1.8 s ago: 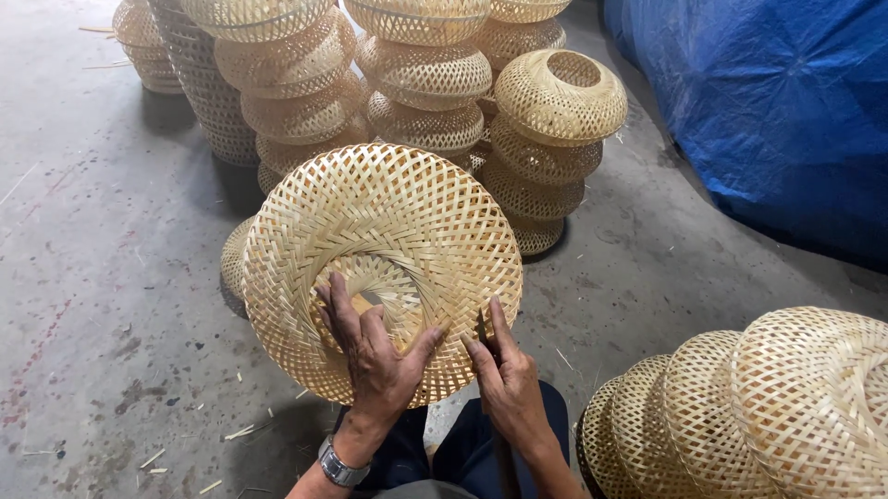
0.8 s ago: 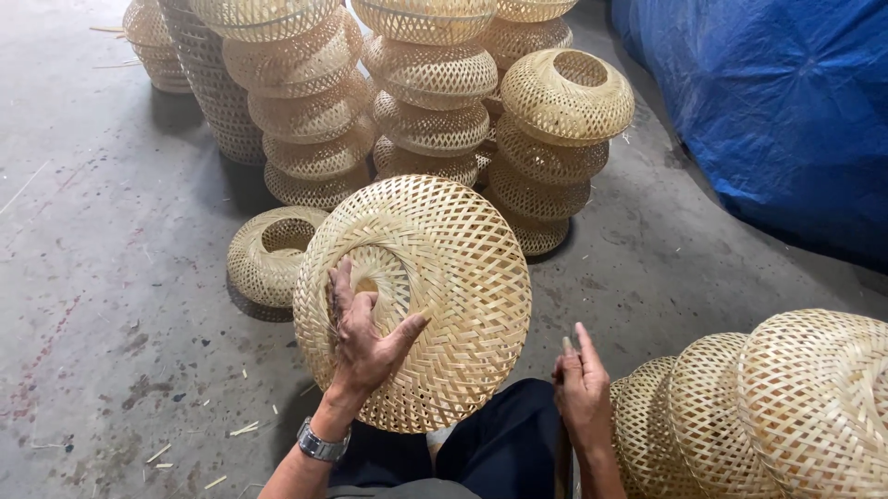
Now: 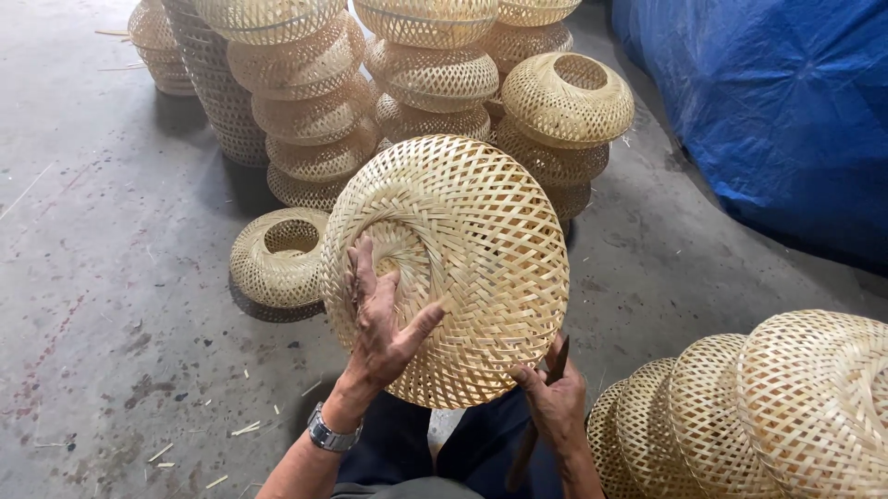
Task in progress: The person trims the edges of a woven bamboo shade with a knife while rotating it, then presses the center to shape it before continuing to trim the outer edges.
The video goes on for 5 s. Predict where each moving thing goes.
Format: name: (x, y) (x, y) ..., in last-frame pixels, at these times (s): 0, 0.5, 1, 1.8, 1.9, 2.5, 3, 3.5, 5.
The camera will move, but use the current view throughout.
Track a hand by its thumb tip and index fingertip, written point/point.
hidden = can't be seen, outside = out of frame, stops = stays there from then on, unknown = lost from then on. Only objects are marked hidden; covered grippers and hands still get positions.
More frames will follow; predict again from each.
round woven bamboo shade: (444, 272) (441, 274) (419, 278) (429, 284) (430, 277) (405, 267) (399, 243) (428, 271) (405, 268)
long dark knife: (538, 416) (524, 426) (515, 445) (540, 406) (541, 406) (516, 434) (526, 405) (559, 378) (525, 383)
left hand: (438, 307)/(403, 269) (410, 282)/(389, 274) (398, 277)/(374, 270) (412, 286)/(394, 282) (404, 277)/(395, 274) (364, 254)/(365, 266) (388, 259)/(371, 260) (434, 311)/(402, 292) (421, 296)/(381, 297)
right hand: (514, 369)/(535, 325) (496, 385)/(533, 341) (517, 386)/(506, 380) (511, 351)/(541, 321) (527, 351)/(538, 326) (518, 355)/(504, 336) (535, 339)/(524, 314) (540, 324)/(557, 296) (500, 351)/(526, 311)

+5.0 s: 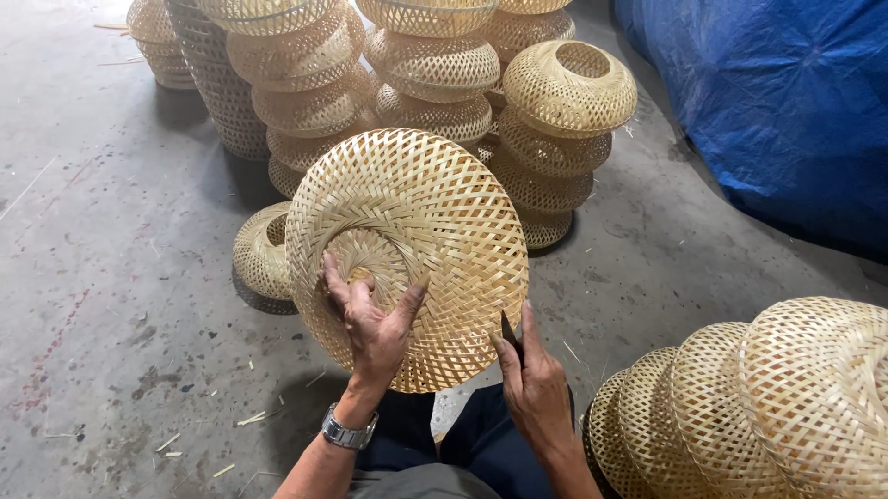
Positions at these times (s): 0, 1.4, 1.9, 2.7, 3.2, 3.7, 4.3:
round woven bamboo shade: (407, 261) (408, 290) (401, 287) (400, 280) (410, 286) (398, 278) (408, 289)
long dark knife: (527, 374) (508, 409) (534, 395) (510, 391) (510, 395) (519, 391) (528, 387)
left hand: (422, 289)/(383, 290) (418, 310)/(380, 308) (423, 314)/(377, 296) (437, 314)/(380, 303) (442, 318)/(386, 303) (449, 313)/(388, 296) (432, 303)/(380, 290)
right hand: (502, 343)/(527, 303) (453, 376)/(448, 337) (508, 351)/(526, 309) (474, 347)/(479, 304) (482, 354)/(484, 313) (445, 367)/(443, 328) (500, 350)/(521, 307)

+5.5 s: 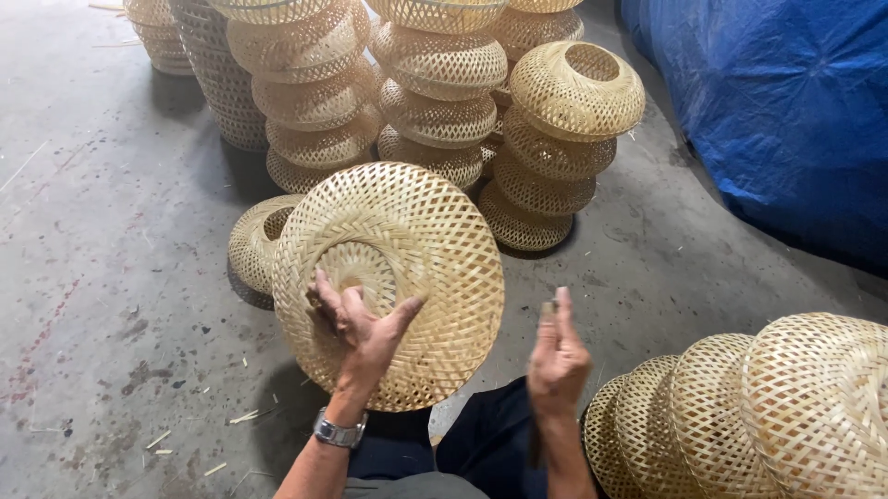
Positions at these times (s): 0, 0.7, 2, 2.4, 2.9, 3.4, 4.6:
round woven bamboo shade: (388, 286) (394, 277) (390, 269) (391, 261) (391, 263) (395, 269) (408, 277)
long dark knife: (541, 388) (503, 388) (551, 409) (505, 382) (496, 386) (481, 410) (485, 403)
left hand: (420, 301)/(372, 302) (413, 303)/(357, 290) (406, 295)/(355, 288) (420, 293)/(363, 282) (425, 297)/(366, 285) (419, 293)/(361, 282) (418, 289)/(365, 276)
right hand: (544, 318)/(552, 294) (476, 332)/(489, 295) (560, 325)/(573, 296) (472, 350)/(499, 300) (463, 345)/(481, 297) (435, 391)/(432, 348) (440, 379)/(437, 338)

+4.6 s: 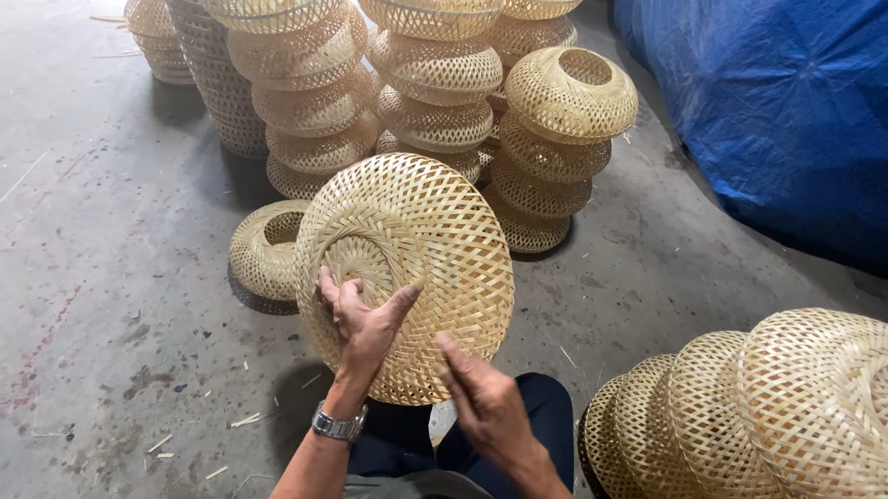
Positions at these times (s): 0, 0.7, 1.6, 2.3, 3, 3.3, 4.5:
round woven bamboo shade: (405, 279) (401, 279) (423, 288) (400, 271) (385, 272) (387, 273) (392, 274)
long dark knife: (481, 402) (492, 385) (531, 372) (518, 362) (502, 370) (525, 370) (484, 379)
left hand: (415, 291)/(362, 279) (418, 294)/(363, 280) (381, 289)/(381, 288) (408, 294)/(362, 286) (415, 307)/(355, 292) (416, 307)/(359, 294) (445, 318)/(372, 290)
right hand: (436, 379)/(433, 338) (451, 348)/(453, 307) (489, 333)/(503, 304) (482, 336)/(505, 284) (475, 323)/(482, 283) (501, 320)/(512, 279) (464, 338)/(469, 297)

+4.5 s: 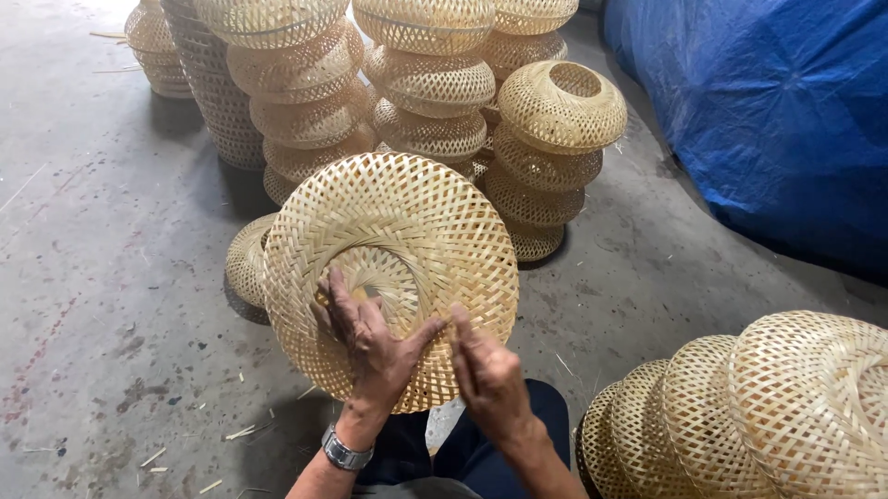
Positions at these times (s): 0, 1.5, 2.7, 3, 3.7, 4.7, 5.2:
round woven bamboo shade: (391, 281) (408, 279) (418, 286) (406, 272) (382, 273) (413, 290) (410, 294)
long dark knife: (483, 385) (507, 371) (538, 376) (514, 370) (516, 388) (587, 365) (571, 354)
left hand: (444, 324)/(371, 298) (432, 304)/(399, 286) (422, 295)/(377, 286) (429, 302)/(376, 291) (422, 309)/(363, 303) (418, 296)/(372, 274) (416, 288)/(363, 252)
right hand: (463, 344)/(467, 304) (461, 340)/(462, 291) (511, 339)/(533, 297) (483, 335)/(511, 284) (513, 319)/(515, 315) (502, 347)/(491, 287) (540, 307)/(539, 271)

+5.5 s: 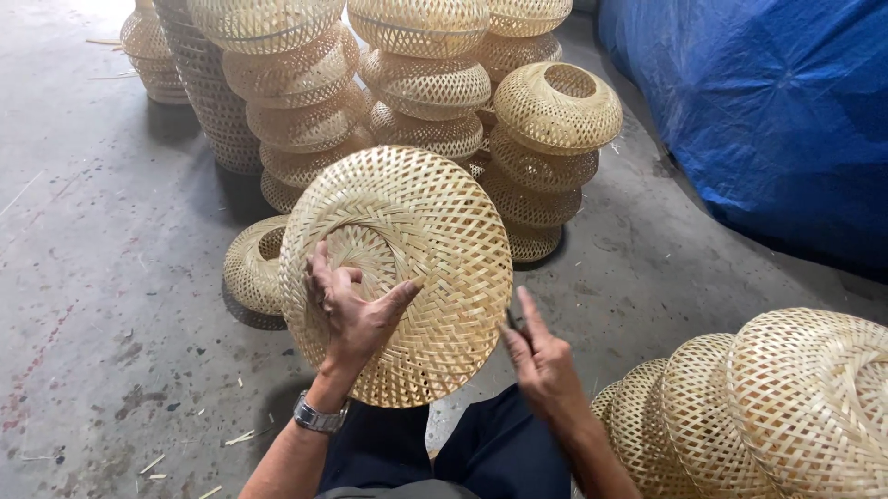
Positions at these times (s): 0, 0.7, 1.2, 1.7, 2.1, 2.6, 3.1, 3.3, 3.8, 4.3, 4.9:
round woven bamboo shade: (395, 276) (383, 268) (388, 274) (399, 290) (408, 293) (414, 292) (408, 282) (407, 287) (394, 288) (402, 294) (392, 284)
long dark knife: (538, 367) (491, 395) (490, 388) (575, 408) (544, 381) (532, 383) (510, 384) (506, 391) (560, 372) (569, 367) (552, 380)
left hand: (416, 289)/(365, 279) (423, 301)/(365, 296) (416, 304)/(365, 303) (394, 293)/(359, 294) (396, 292)/(363, 294) (409, 300)/(372, 298) (425, 314)/(375, 303) (423, 317)/(375, 307) (417, 315)/(369, 296) (418, 313)/(378, 288) (409, 298)/(362, 282)
right hand: (512, 332)/(524, 289) (472, 321)/(491, 280) (480, 316)/(488, 287) (577, 314)/(601, 292) (517, 336)/(534, 299) (489, 346)/(499, 317) (464, 349)/(472, 315) (459, 354)/(465, 321) (491, 341)/(500, 289) (482, 346)/(474, 291) (516, 342)/(517, 305)

